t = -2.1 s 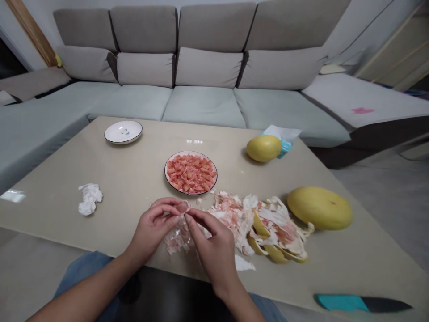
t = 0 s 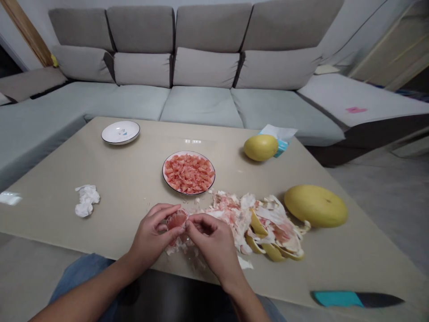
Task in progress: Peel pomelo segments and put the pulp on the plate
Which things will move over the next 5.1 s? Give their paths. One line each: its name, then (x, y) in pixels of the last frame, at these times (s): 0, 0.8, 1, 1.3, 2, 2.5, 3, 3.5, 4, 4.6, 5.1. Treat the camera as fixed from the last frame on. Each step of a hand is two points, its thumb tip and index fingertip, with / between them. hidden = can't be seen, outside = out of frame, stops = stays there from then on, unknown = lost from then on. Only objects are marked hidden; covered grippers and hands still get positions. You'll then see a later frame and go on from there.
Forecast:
pink pomelo segment: (177, 220) (178, 220) (177, 222) (177, 219) (176, 220) (178, 221) (183, 222) (181, 228) (182, 230) (179, 235) (182, 245)
left hand: (182, 226)/(182, 207) (183, 227)/(181, 207) (183, 227)/(183, 209) (183, 225)/(182, 208) (181, 226)/(180, 206) (183, 227)/(183, 208) (183, 222)/(184, 211) (175, 221)/(180, 219) (178, 224)/(178, 226) (179, 227)/(171, 230) (178, 234)/(169, 234)
right hand: (187, 221)/(183, 223) (188, 223)/(185, 226) (188, 224)/(184, 227) (184, 220)/(179, 223) (183, 222)/(180, 224) (185, 224)/(183, 227) (196, 213)/(191, 212) (186, 217)/(182, 209) (184, 218)/(178, 208) (181, 222)/(173, 215) (179, 224)/(170, 222)

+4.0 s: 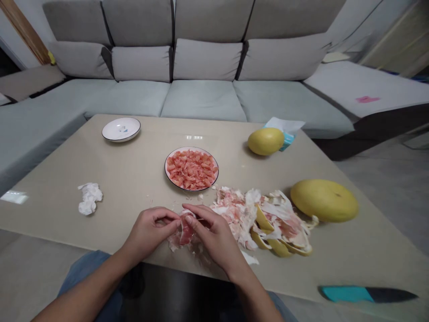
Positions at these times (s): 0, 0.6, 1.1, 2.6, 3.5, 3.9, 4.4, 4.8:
pink pomelo segment: (186, 227) (183, 233) (186, 242) (195, 237) (191, 223) (190, 220) (186, 221) (184, 227)
left hand: (182, 221)/(182, 223) (183, 225)/(175, 227) (183, 232)/(173, 231) (181, 223)/(174, 225) (167, 215)/(163, 219) (166, 207)/(165, 211) (174, 210)/(172, 213) (172, 208)/(169, 213)
right hand: (188, 215)/(181, 205) (185, 219)/(177, 212) (183, 222)/(173, 219) (191, 213)/(183, 213) (185, 229)/(190, 236) (189, 227)/(191, 235) (185, 229)/(180, 230) (185, 233)/(178, 238)

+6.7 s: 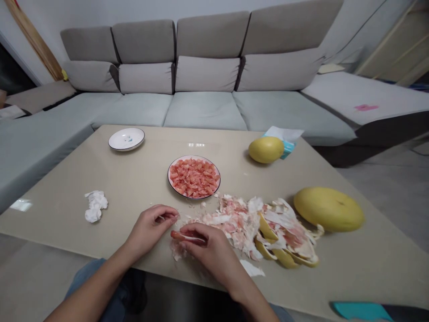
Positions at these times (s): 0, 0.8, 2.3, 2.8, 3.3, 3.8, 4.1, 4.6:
pink pomelo segment: (184, 237) (190, 218) (184, 228) (183, 231) (180, 228) (184, 232) (180, 226) (181, 219)
left hand: (174, 218)/(179, 217) (184, 226)/(189, 212) (185, 225)/(188, 220) (186, 228)/(189, 229) (183, 224)/(188, 221) (185, 226)/(189, 219) (180, 223)/(186, 222) (183, 221)/(191, 227)
right hand: (181, 242)/(178, 234) (188, 227)/(186, 219) (192, 230)/(188, 234) (197, 230)/(190, 231) (187, 231)/(183, 225) (189, 237)/(189, 238) (199, 231)/(197, 231) (197, 229)/(197, 232)

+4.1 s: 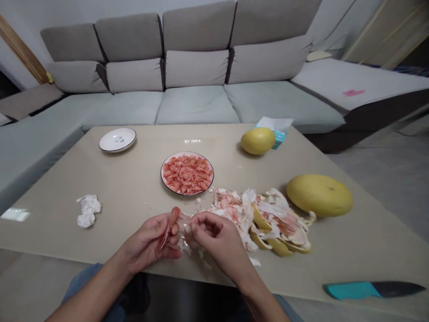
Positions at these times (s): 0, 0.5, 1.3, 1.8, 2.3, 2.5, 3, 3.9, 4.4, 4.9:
pink pomelo segment: (171, 224) (173, 218) (176, 222) (175, 221) (175, 221) (176, 222) (177, 219) (168, 216) (169, 216) (175, 217)
left hand: (171, 222)/(178, 220) (175, 219)/(183, 225) (176, 221)/(185, 227) (174, 221)/(180, 228) (174, 222)/(182, 217) (176, 224)/(183, 218) (182, 231)/(181, 210) (167, 208)/(174, 211) (165, 207)/(171, 207) (171, 212)/(179, 210)
right hand: (191, 228)/(190, 228) (189, 226)/(189, 229) (188, 221)/(190, 231) (195, 224)/(195, 233) (189, 221)/(189, 206) (182, 227)/(180, 217) (185, 221)/(182, 224) (196, 223)/(189, 223) (200, 228)/(196, 236) (185, 222)/(183, 223)

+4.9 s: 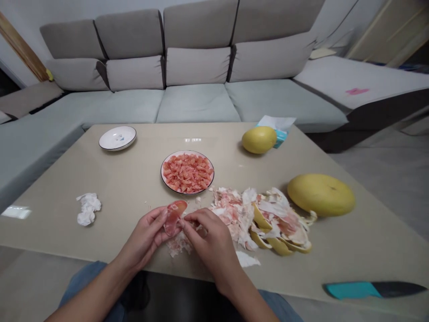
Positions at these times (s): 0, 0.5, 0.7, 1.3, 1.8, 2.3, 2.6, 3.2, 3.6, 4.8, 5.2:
pink pomelo segment: (174, 216) (176, 222) (177, 225) (180, 228) (172, 217) (167, 214) (168, 216) (172, 220) (173, 220) (167, 215) (175, 222)
left hand: (170, 211)/(178, 209) (178, 220)/(178, 210) (178, 224)/(179, 216) (177, 231)/(178, 223) (169, 212)/(169, 207) (166, 210)/(168, 207) (167, 211)/(169, 207) (171, 213)/(173, 206) (172, 213)/(174, 208) (170, 211)/(174, 211) (173, 212)/(182, 218)
right hand: (184, 221)/(183, 222) (189, 221)/(186, 229) (197, 218)/(195, 227) (208, 211)/(205, 218) (202, 222)/(195, 217) (193, 226)/(199, 237) (190, 225)/(193, 235) (179, 226)/(176, 228) (178, 226)/(176, 227) (187, 219)/(182, 219) (187, 220)/(182, 222)

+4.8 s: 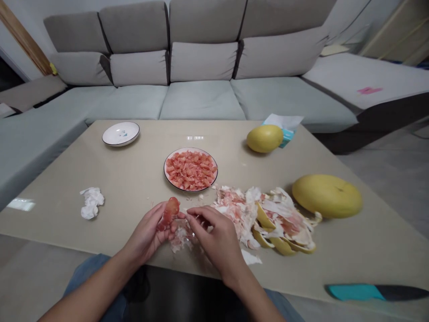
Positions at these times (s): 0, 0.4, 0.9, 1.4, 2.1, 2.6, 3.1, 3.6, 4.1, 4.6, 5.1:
pink pomelo segment: (170, 211) (178, 218) (162, 201) (173, 219) (173, 230) (172, 230) (172, 220) (172, 213) (172, 221) (171, 223) (170, 220)
left hand: (173, 207)/(177, 208) (176, 208)/(185, 214) (169, 206)/(170, 202) (183, 226)/(183, 219) (185, 237)/(188, 234) (184, 235)/(187, 236) (182, 221)/(184, 225) (179, 218)/(181, 211) (181, 227)/(183, 223) (179, 228)/(182, 225) (176, 222)/(177, 214)
right hand: (190, 215)/(186, 215) (190, 217)/(185, 218) (209, 223)/(201, 219) (208, 221)/(201, 214) (183, 228)/(181, 225) (183, 224)/(183, 230) (196, 200)/(195, 199) (199, 180)/(196, 177) (181, 222)/(179, 218) (180, 222)/(179, 220) (193, 193)/(193, 188)

